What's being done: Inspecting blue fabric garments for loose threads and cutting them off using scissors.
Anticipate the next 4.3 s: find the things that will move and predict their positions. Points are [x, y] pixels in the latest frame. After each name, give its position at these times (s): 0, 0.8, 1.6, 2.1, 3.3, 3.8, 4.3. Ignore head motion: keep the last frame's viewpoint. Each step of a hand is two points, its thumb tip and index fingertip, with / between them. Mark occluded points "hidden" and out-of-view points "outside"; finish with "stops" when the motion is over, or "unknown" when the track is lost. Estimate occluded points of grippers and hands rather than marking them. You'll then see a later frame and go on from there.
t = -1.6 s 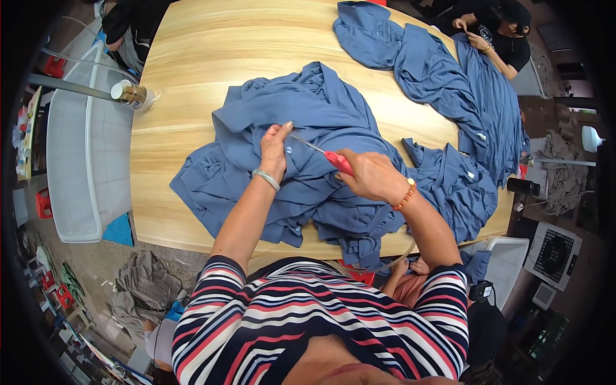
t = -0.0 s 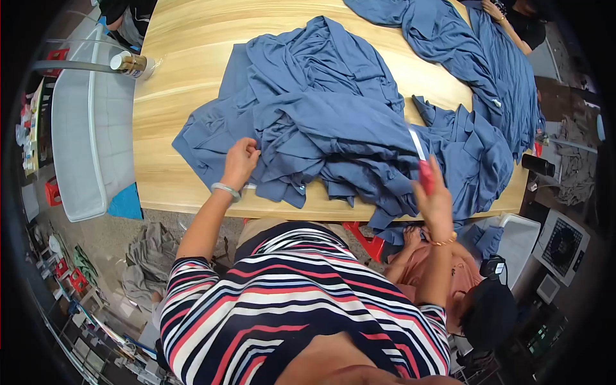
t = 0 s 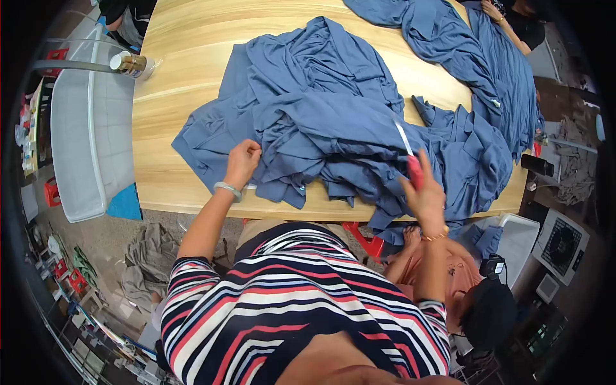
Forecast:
red-handled tool with long metal tip: [412, 162] [387, 81] [427, 69] [360, 101] [371, 110] [349, 165] [347, 143]
blue shirt: [332, 135] [308, 106] [327, 111] [306, 99] [310, 104] [309, 100] [305, 101]
left hand: [260, 154]/[256, 145] [201, 120]/[202, 120] [247, 111]/[253, 99] [281, 116]/[273, 106] [310, 139]/[310, 132] [301, 138]/[299, 136] [290, 111]/[291, 115]
right hand: [403, 180]/[425, 150] [388, 98]/[394, 88] [415, 88]/[418, 95] [354, 126]/[368, 106] [375, 128]/[378, 118] [359, 181]/[363, 171] [349, 160]/[361, 149]

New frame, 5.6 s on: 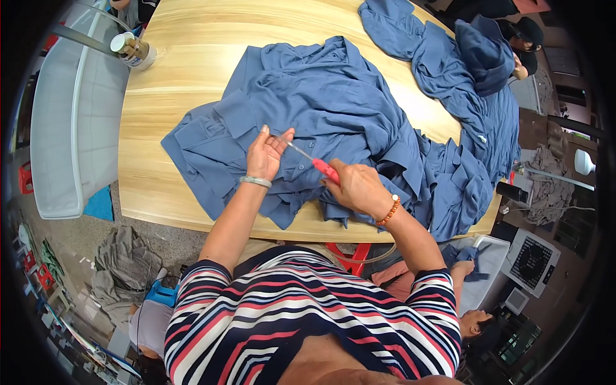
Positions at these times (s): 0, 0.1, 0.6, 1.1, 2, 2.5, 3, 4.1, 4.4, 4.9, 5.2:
red-handled tool with long metal tip: [320, 165] [333, 159] [342, 194] [347, 196] [407, 215] [428, 221] [450, 211] [363, 145] [327, 167] [343, 151] [346, 143]
blue shirt: [313, 130] [315, 131] [331, 132] [311, 132] [440, 188] [439, 211] [441, 233] stops
blue shirt: hidden hidden hidden hidden [368, 197] [342, 155] [331, 130] [311, 129] [322, 122] [332, 117] [330, 114]
left hand: [269, 127]/[273, 130] [272, 129]/[276, 132] [296, 156]/[292, 150] [237, 121]/[237, 122] [381, 301]/[395, 298] [284, 195]/[286, 172] [236, 96]/[227, 73] [295, 126]/[289, 116] [292, 123]/[289, 119] [290, 91]/[287, 95] [296, 96]/[292, 98]
right hand: [326, 182]/[337, 173] [337, 177]/[346, 166] [350, 212]/[356, 201] [353, 211]/[360, 202] [449, 178]/[455, 171] [423, 218]/[424, 223] [443, 212]/[441, 217] [362, 162]/[365, 142] [337, 181]/[342, 167] [343, 168]/[347, 151] [344, 157]/[354, 145]

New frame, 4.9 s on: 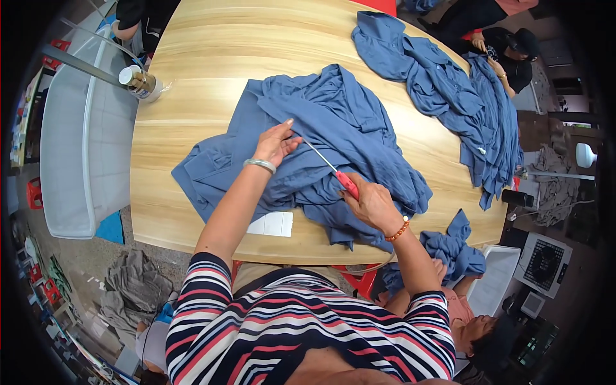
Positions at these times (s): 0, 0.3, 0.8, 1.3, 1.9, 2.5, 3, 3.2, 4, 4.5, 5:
red-handled tool with long metal tip: [343, 178] [345, 170] [325, 193] [358, 194] [392, 194] [413, 159] [323, 190] [291, 206] [306, 195] [321, 190] [288, 159]
blue shirt: [332, 144] [331, 142] [356, 159] [456, 203] [443, 228] stops
blue shirt: hidden hidden hidden [310, 171] [310, 171] [288, 154] [299, 149] [301, 158] [306, 152] [291, 149] [289, 143]
left hand: [291, 122]/[289, 126] [297, 127]/[293, 128] [301, 115]/[303, 114] [415, 285]/[430, 270] [254, 176]/[247, 155] [202, 128]/[194, 119] [269, 156]/[266, 155] [262, 162]/[256, 161] [247, 152]/[247, 146] [264, 132]/[252, 132] [254, 137]/[253, 141]
right hand: [343, 195]/[346, 178] [344, 184]/[353, 172] [329, 207]/[329, 189] [456, 223]/[460, 223] [386, 209]/[393, 189] [407, 172]/[412, 159] [328, 206]/[332, 194] [305, 217]/[309, 210] [315, 211]/[320, 203] [325, 204]/[324, 189] [294, 175]/[304, 166]

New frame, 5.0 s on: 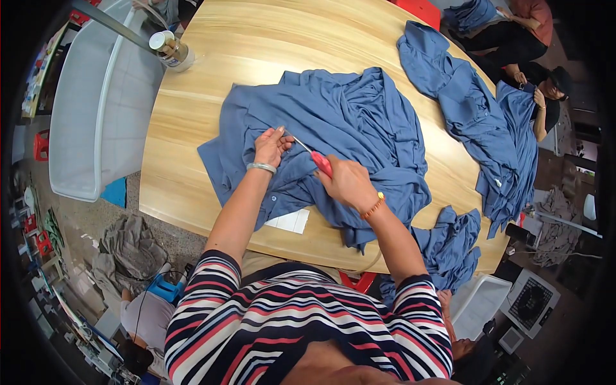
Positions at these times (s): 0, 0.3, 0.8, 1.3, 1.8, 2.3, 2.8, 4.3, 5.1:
red-handled tool with long metal tip: [317, 158] [334, 177] [312, 164] [343, 188] [369, 209] [391, 226] [385, 184] [348, 197] [331, 214]
blue shirt: [318, 140] [314, 139] [320, 141] [380, 199] [513, 241] [462, 233] stops
blue shirt: hidden hidden hidden [322, 184] [322, 184] [322, 184] [308, 166] [314, 160] [316, 161]
left hand: [283, 126]/[281, 130] [279, 127]/[279, 130] [270, 121]/[267, 126] [374, 335]/[373, 325] [402, 294]/[424, 280] [284, 200]/[283, 180] [249, 181]/[240, 157] [261, 155]/[264, 134] [278, 189]/[277, 167]
right hand: [320, 175]/[332, 167] [334, 191]/[341, 179] [316, 181]/[327, 172] [376, 202]/[378, 199] [493, 275]/[493, 280] [384, 242]/[393, 222] [384, 201]/[384, 187] [350, 207]/[353, 195] [335, 223]/[342, 214]

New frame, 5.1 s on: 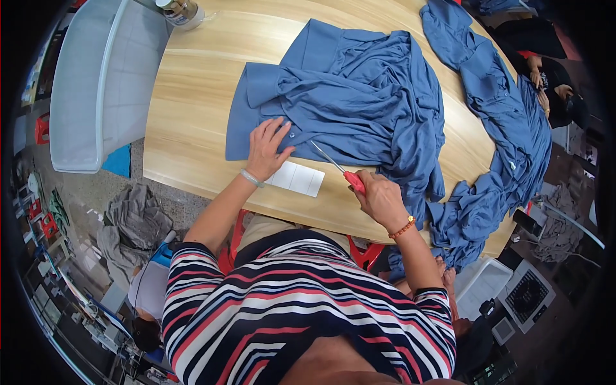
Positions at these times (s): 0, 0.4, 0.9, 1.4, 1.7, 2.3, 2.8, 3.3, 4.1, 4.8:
red-handled tool with long metal tip: [349, 176] [333, 177] [392, 186] [383, 167] [405, 183] [363, 161] [373, 159] [357, 165] [413, 131] [453, 193]
blue shirt: [332, 120] [332, 120] [342, 131] [329, 155] [328, 177] stops
blue shirt: [371, 56] [371, 56] [371, 56] [371, 56] [371, 56] [369, 83] [366, 82] [364, 93] [369, 83] [375, 154]
left hand: [293, 148]/[292, 125] [286, 155]/[294, 135] [254, 136]/[262, 126] [237, 161]/[243, 157] [289, 123]/[288, 113] [315, 124]/[312, 123] [323, 105]/[320, 107] [315, 113]/[311, 110] [286, 74]/[265, 55] [218, 108]/[214, 104]
right hand: [354, 186]/[361, 177] [342, 187]/[348, 173] [395, 197]/[396, 184] [390, 185]/[391, 176] [401, 196]/[406, 189] [366, 177]/[373, 171] [374, 173]/[381, 166] [363, 181]/[371, 175] [395, 149]/[413, 139] [437, 214]/[455, 190]

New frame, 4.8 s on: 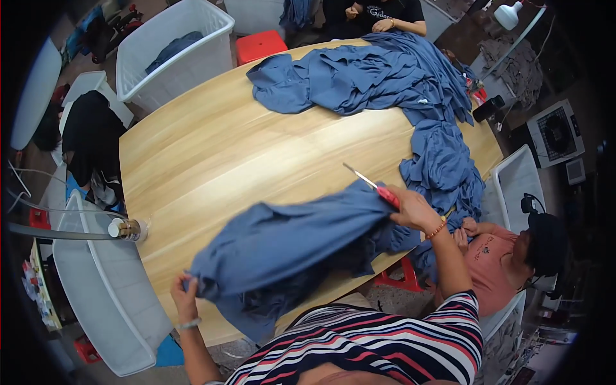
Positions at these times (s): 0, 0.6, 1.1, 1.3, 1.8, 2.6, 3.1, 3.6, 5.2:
red-handled tool with long metal tip: [383, 192] [364, 210] [375, 217] [376, 214] [372, 224] [357, 195] [334, 190] [344, 176] [329, 184]
bunch of blue shirts: [342, 79] [342, 79] [350, 82] [345, 91] [295, 143] [274, 154] stops
left hand: [197, 280]/[193, 280] [298, 165]/[291, 130] [328, 98]/[331, 83] [312, 113]/[318, 102] [230, 187]/[235, 169] [286, 170]/[289, 170] [286, 177]/[290, 177] [281, 142]/[278, 151] [261, 174]/[260, 187]
right hand: [388, 217]/[382, 189] [368, 222]/[367, 207] [379, 222]/[375, 215] [379, 221]/[374, 212] [379, 231]/[377, 220] [362, 206]/[359, 194] [346, 197]/[350, 192] [352, 188]/[350, 176] [335, 190]/[336, 182]

